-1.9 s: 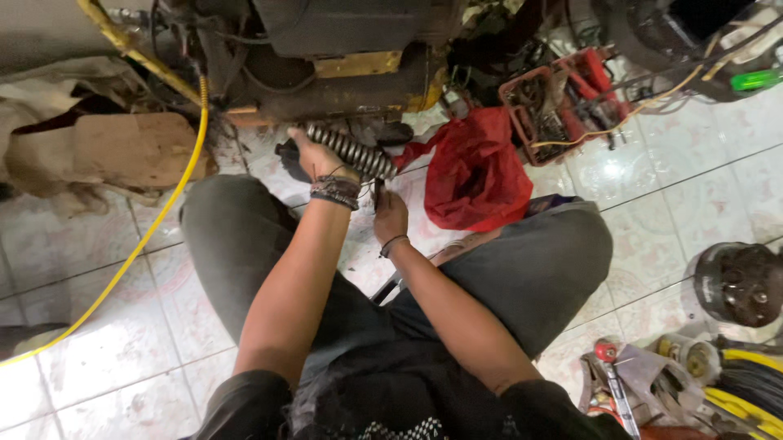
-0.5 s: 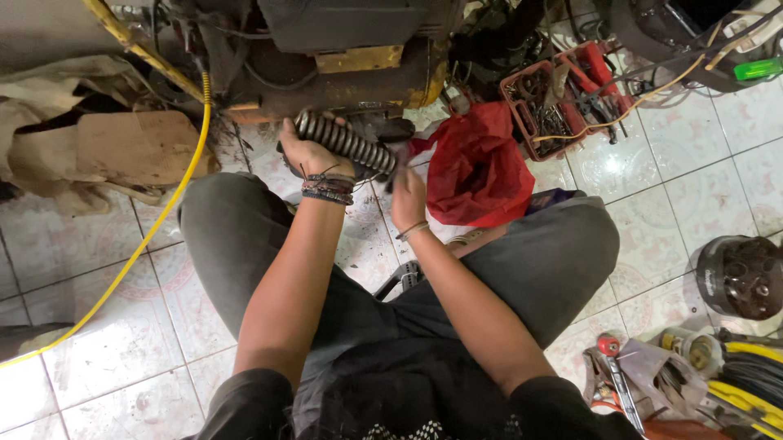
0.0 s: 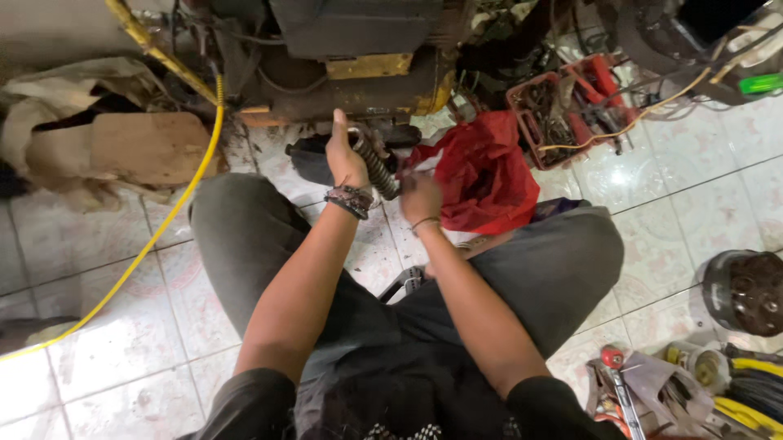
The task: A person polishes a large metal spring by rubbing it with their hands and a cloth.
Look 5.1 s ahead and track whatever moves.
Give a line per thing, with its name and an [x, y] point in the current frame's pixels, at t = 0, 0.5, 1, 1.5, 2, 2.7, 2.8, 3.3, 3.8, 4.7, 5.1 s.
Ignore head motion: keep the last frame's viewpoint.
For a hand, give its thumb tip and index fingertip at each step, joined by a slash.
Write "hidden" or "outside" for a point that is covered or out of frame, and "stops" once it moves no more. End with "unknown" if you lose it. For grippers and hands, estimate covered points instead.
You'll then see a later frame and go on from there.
large metal coil spring: [372, 163] [369, 154] [386, 161] [398, 163] [385, 175] [378, 176] [385, 176] [368, 165] [384, 191] [362, 176] [367, 182]
small dark polishing cloth: [407, 181] [396, 163] [408, 164] [420, 151] [426, 155] [422, 149] [414, 152] [398, 161] [394, 159] [385, 189] [382, 188]
left hand: [343, 109]/[379, 136] [345, 121]/[387, 131] [366, 127]/[372, 132] [401, 149]/[399, 132] [427, 183]/[402, 134] [432, 186]/[407, 131] [423, 161]/[399, 126] [342, 121]/[344, 129] [378, 131]/[374, 149] [339, 125]/[331, 144] [350, 132]/[342, 144]
right hand: [403, 175]/[404, 185] [402, 163]/[398, 171] [412, 159]/[411, 165] [412, 153]/[419, 167] [428, 150]/[433, 165] [413, 161]/[420, 168] [410, 158]/[415, 174] [394, 166]/[402, 179] [391, 168]/[399, 154] [380, 216]/[378, 186] [368, 226]/[377, 181]

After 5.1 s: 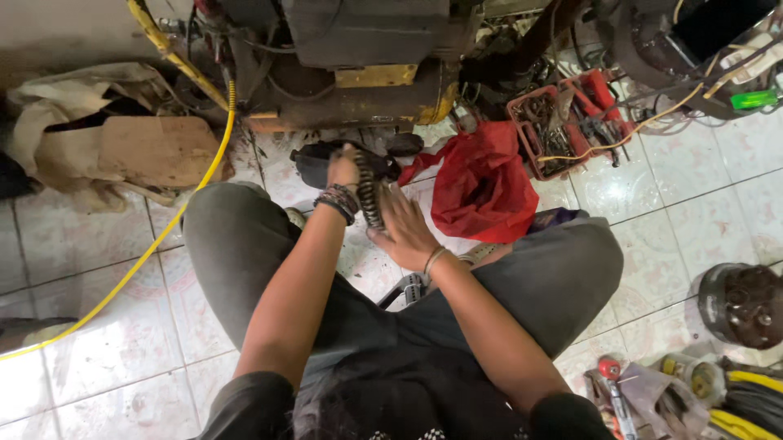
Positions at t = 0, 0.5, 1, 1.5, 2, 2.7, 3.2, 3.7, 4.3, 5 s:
large metal coil spring: [366, 191] [374, 189] [355, 195] [266, 205] [274, 227] [340, 157] [361, 117] [361, 132] [368, 131] [374, 138]
left hand: [351, 141]/[342, 152] [355, 145]/[351, 153] [333, 148]/[332, 156] [199, 167]/[206, 168] [209, 198]/[219, 196] [293, 103]/[300, 105] [325, 60]/[333, 67] [324, 71]/[331, 79] [338, 77]/[343, 84] [345, 84]/[353, 97]
right hand: [366, 231]/[376, 188] [370, 218]/[369, 185] [348, 202]/[346, 172] [278, 258]/[251, 216] [255, 267]/[222, 228] [332, 206]/[315, 140] [348, 152]/[334, 93] [360, 155]/[355, 98] [379, 170]/[374, 119] [378, 168]/[374, 114]

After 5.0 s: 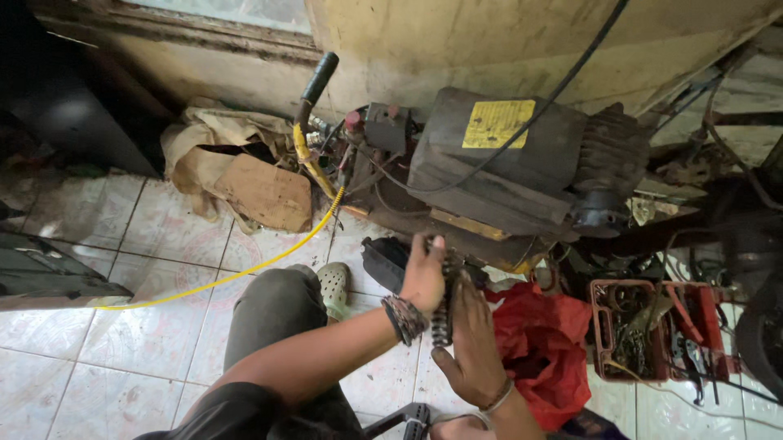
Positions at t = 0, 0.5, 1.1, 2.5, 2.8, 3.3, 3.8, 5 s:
large metal coil spring: [445, 293] [448, 303] [438, 293] [440, 286] [430, 280] [433, 282] [433, 291] [499, 349]
left hand: [440, 236]/[442, 245] [446, 252]/[449, 254] [430, 237]/[435, 237] [435, 230]/[438, 230] [421, 227]/[422, 228] [425, 230]/[427, 235] [425, 238]/[426, 240] [530, 294]/[532, 288]
right hand: [434, 350]/[454, 285] [435, 338]/[460, 273] [433, 348]/[452, 279] [434, 328]/[450, 261] [426, 312]/[437, 255] [432, 314]/[443, 259] [430, 339]/[442, 274] [467, 402]/[534, 343]

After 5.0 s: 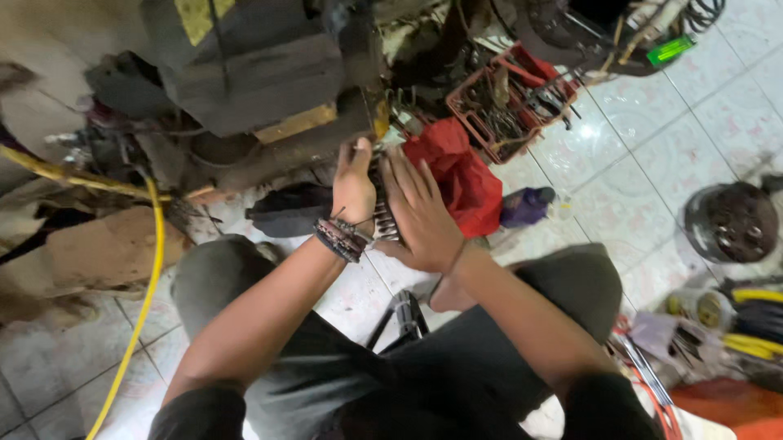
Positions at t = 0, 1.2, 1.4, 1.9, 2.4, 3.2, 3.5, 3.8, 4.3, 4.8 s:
large metal coil spring: [380, 199] [386, 204] [396, 210] [413, 209] [353, 206] [484, 237] [470, 255] [427, 243] [408, 252] [387, 237]
left hand: [363, 135]/[368, 132] [393, 164]/[383, 159] [389, 177]/[396, 166] [405, 168]/[405, 167] [325, 161]/[330, 162] [498, 188]/[494, 189] [482, 212]/[482, 220] [424, 197]/[431, 203] [404, 204]/[410, 204] [368, 213]/[374, 186]
right hand: [365, 251]/[380, 166] [402, 256]/[415, 189] [412, 226]/[424, 181] [442, 229]/[427, 177] [373, 249]/[373, 193] [475, 275]/[509, 225] [483, 285]/[513, 237] [436, 292]/[461, 231] [407, 287]/[430, 221] [374, 300]/[377, 237]

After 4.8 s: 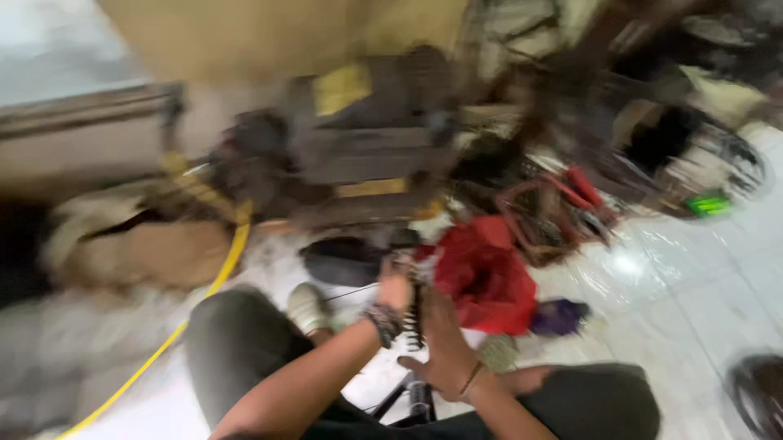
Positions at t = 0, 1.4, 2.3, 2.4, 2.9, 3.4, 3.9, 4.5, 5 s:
large metal coil spring: [412, 306] [406, 260] [421, 267] [420, 273] [413, 263] [411, 274] [390, 262] [413, 245] [381, 234]
small dark polishing cloth: hidden [417, 287] hidden hidden hidden hidden hidden hidden [397, 255]
left hand: [399, 279]/[408, 255] [387, 221]/[387, 210] [418, 220]/[410, 210] [421, 219]/[415, 212] [402, 212]/[403, 205] [405, 231]/[408, 223] [385, 217]/[382, 209] [409, 199]/[401, 192] [362, 179]/[350, 177]
right hand: [397, 360]/[412, 297] [386, 362]/[417, 267] [395, 329]/[433, 232] [398, 336]/[434, 237] [391, 349]/[421, 251] [385, 335]/[419, 240] [373, 343]/[395, 248] [416, 262]/[425, 228] [380, 295]/[394, 237]

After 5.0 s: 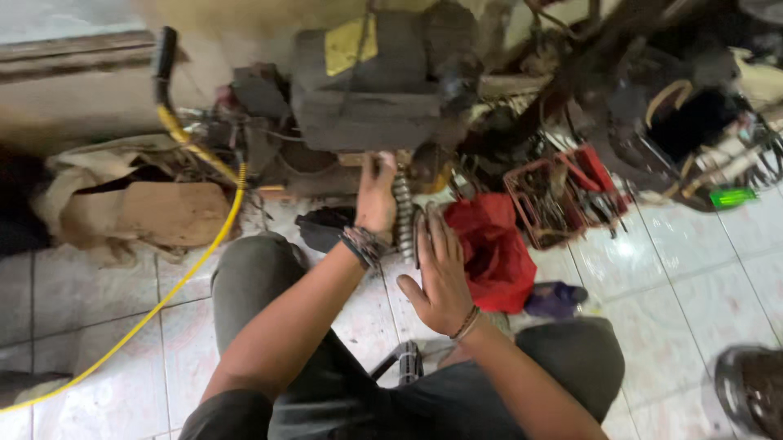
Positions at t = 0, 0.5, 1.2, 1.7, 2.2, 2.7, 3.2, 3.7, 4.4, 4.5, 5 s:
large metal coil spring: [403, 213] [360, 243] [361, 241] [411, 222] [454, 233] [441, 238] [422, 224] [430, 230] [423, 228] [433, 241] [420, 223]
small dark polishing cloth: [417, 237] hidden hidden hidden [466, 249] [460, 218] [439, 230] hidden hidden hidden hidden
left hand: [392, 153]/[378, 149] [342, 189]/[342, 184] [343, 190]/[342, 184] [408, 175]/[403, 167] [460, 185]/[459, 180] [437, 181]/[438, 174] [418, 179]/[416, 170] [438, 190]/[437, 181] [421, 182]/[417, 172] [440, 195]/[438, 187] [423, 176]/[418, 168]
right hand: [395, 275]/[417, 218] [339, 257]/[347, 195] [337, 261]/[344, 199] [397, 280]/[418, 218] [433, 297]/[469, 231] [459, 242]/[455, 214] [440, 247]/[437, 221] [420, 256]/[439, 202] [410, 273]/[430, 215] [421, 258]/[443, 200] [414, 268]/[432, 211]

